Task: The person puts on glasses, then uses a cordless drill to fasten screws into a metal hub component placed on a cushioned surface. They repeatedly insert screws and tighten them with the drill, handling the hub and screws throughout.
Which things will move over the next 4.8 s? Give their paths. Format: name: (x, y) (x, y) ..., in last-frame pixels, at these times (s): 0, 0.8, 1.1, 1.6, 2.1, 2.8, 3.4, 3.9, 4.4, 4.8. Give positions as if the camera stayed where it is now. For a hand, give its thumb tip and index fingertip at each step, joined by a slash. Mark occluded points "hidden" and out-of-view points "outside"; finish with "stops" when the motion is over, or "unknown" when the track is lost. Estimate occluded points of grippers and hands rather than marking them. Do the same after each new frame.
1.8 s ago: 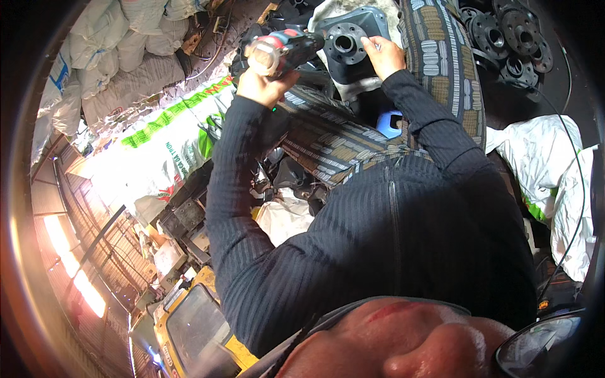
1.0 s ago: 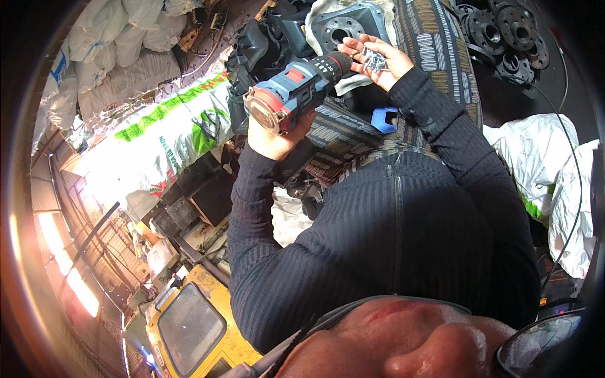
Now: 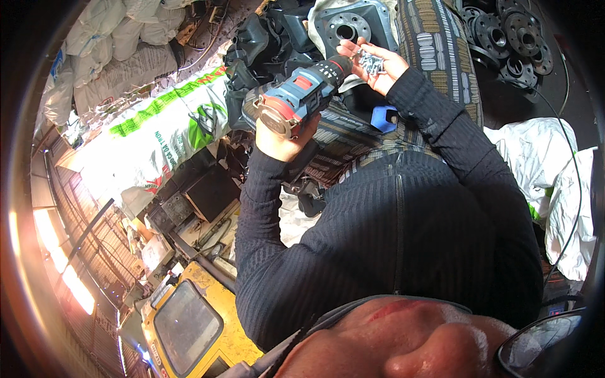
blue and red cordless drill: (301, 94) (290, 96) (282, 76) (293, 55) (297, 40) (296, 59) (293, 57) (307, 89) stops
handful of silver screws: (371, 63) (368, 79) hidden hidden hidden hidden hidden (380, 68) (377, 68) (375, 69)
left hand: (317, 122)/(306, 97) (303, 116)/(298, 95) (290, 100)/(282, 76) (294, 81)/(289, 61) (294, 64)/(293, 47) (294, 82)/(293, 66) (298, 81)/(294, 64) (322, 115)/(314, 86) (320, 120)/(315, 93) (320, 119)/(315, 91)
right hand: (366, 44)/(359, 42) (360, 58)/(347, 56) (377, 54)/(368, 52) (366, 43)/(368, 37) (365, 45)/(366, 43) (364, 48)/(363, 45) (369, 45)/(366, 43) (377, 44)/(355, 42) (372, 48)/(361, 45) (371, 49)/(361, 45)

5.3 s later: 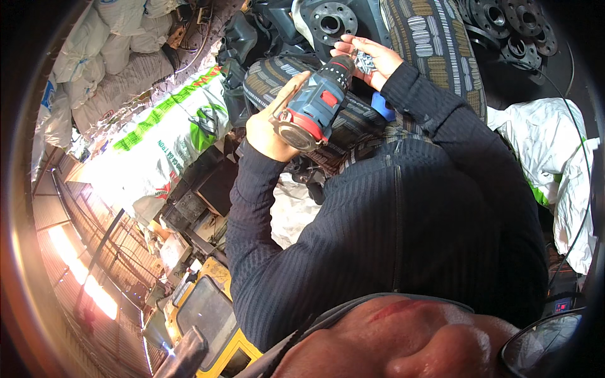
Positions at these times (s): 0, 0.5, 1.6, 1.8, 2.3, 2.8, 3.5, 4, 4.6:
blue and red cordless drill: (317, 104) (292, 68) (309, 54) (296, 66) (289, 108) (291, 104) (276, 58) (291, 40) (295, 17)
left hand: (320, 129)/(305, 79) (303, 92)/(296, 73) (304, 81)/(301, 61) (310, 91)/(302, 71) (310, 134)/(298, 110) (308, 125)/(302, 104) (294, 83)/(283, 58) (298, 63)/(291, 41) (299, 42)/(290, 29)
right hand: (356, 39)/(343, 38) (369, 42)/(358, 41) (347, 48)/(346, 55) (364, 46)/(350, 44) (355, 41)/(345, 39) (354, 38)/(344, 37) (366, 37)/(354, 37) (367, 37)/(356, 40) (354, 39)/(352, 50)

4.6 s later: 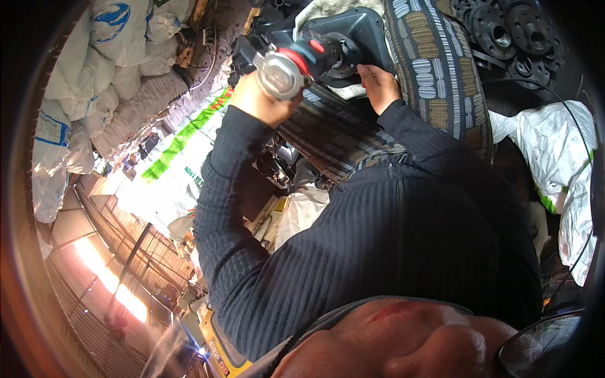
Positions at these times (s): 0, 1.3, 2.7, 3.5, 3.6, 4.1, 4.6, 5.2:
blue and red cordless drill: (296, 64) (352, 177) stops
black square housing with attached hub: (346, 47) (296, 93) outside stops
black square plastic housing: hidden (258, 43) outside (251, 89) (258, 108) (251, 97) stops
stained white cloth: (331, 11) (331, 11) (331, 11) (331, 11) (331, 11) (359, 49) (348, 39) (357, 34)
left hand: (303, 91)/(293, 77) (285, 127)/(287, 105) outside/(285, 5) (238, 96)/(234, 101) (245, 112)/(231, 118) (412, 94)/(412, 85) (357, 50)/(355, 40) outside
right hand: (358, 67)/(357, 76) (323, 79)/(333, 90) (363, 58)/(350, 64) (347, 156)/(351, 163) (345, 156)/(349, 163) (342, 140)/(343, 149) (339, 101)/(333, 112) (374, 62)/(356, 76)

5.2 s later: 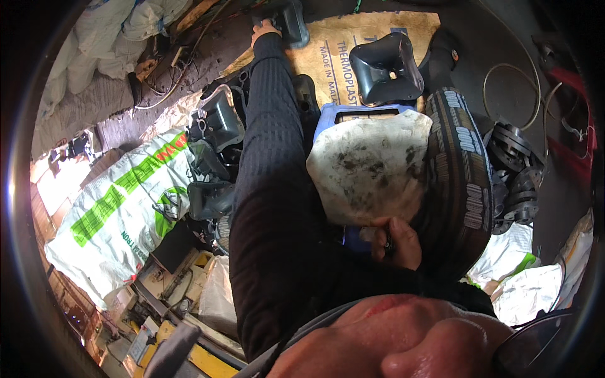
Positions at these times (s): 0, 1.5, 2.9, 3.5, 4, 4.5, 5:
blue and red cordless drill: (314, 280) (314, 280) (314, 280) (295, 279) (313, 306) (286, 307) (295, 305)
handful of silver screws: hidden hidden (380, 234) (370, 248) (375, 240) (364, 261) (363, 252)
black square plastic housing: (286, 23) (351, 208) stops
round flanged hub with holes: hidden (524, 208) (349, 210) stops
left hand: (281, 32)/(269, 21) (512, 196)/(514, 189) (345, 214)/(340, 198) (305, 285)/(293, 273) (322, 311)/(321, 303) (297, 311)/(295, 303) (308, 307)/(301, 300)
right hand: (396, 220)/(372, 224) (395, 241)/(383, 255) (378, 227)/(366, 205) (376, 234)/(351, 230) (384, 221)/(376, 232) (359, 256)/(340, 242) (361, 240)/(349, 231)

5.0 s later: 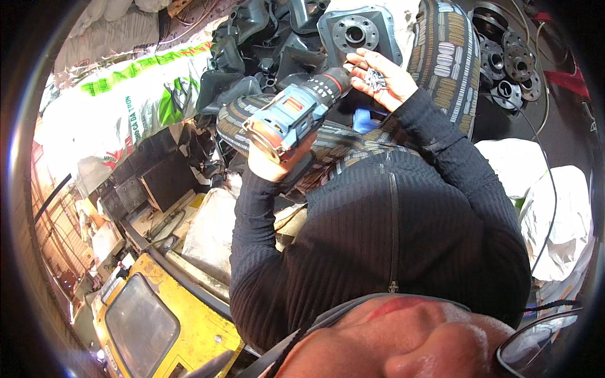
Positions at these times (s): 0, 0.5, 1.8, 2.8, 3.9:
blue and red cordless drill: (295, 113) (296, 109) (283, 48) (279, 42) (289, 33)
left hand: (310, 135)/(304, 111) (315, 128)/(302, 96) (297, 74)/(282, 54) (294, 68)/(280, 48) (297, 60)/(294, 40)
right hand: (371, 56)/(358, 53) (361, 51)/(347, 53) (386, 57)/(376, 60) (370, 55)/(365, 67) (368, 57)/(364, 69)

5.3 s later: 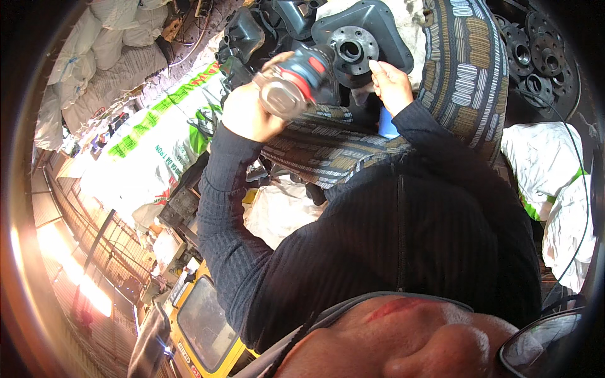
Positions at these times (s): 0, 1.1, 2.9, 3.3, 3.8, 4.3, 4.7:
blue and red cordless drill: (297, 81) (274, 65) (315, 149) (316, 143) (326, 146) (309, 134) (300, 127)
left hand: (295, 100)/(290, 67) (293, 87)/(285, 64) (331, 168)/(326, 152) (332, 162)/(327, 147) (332, 168)/(322, 136) (320, 154)/(312, 136) (321, 150)/(314, 127)
right hand: (370, 63)/(368, 76) (366, 57)/(368, 72) (377, 68)/(361, 65) (369, 73)/(361, 61) (368, 75)/(365, 61) (376, 69)/(368, 60) (378, 76)/(362, 80)

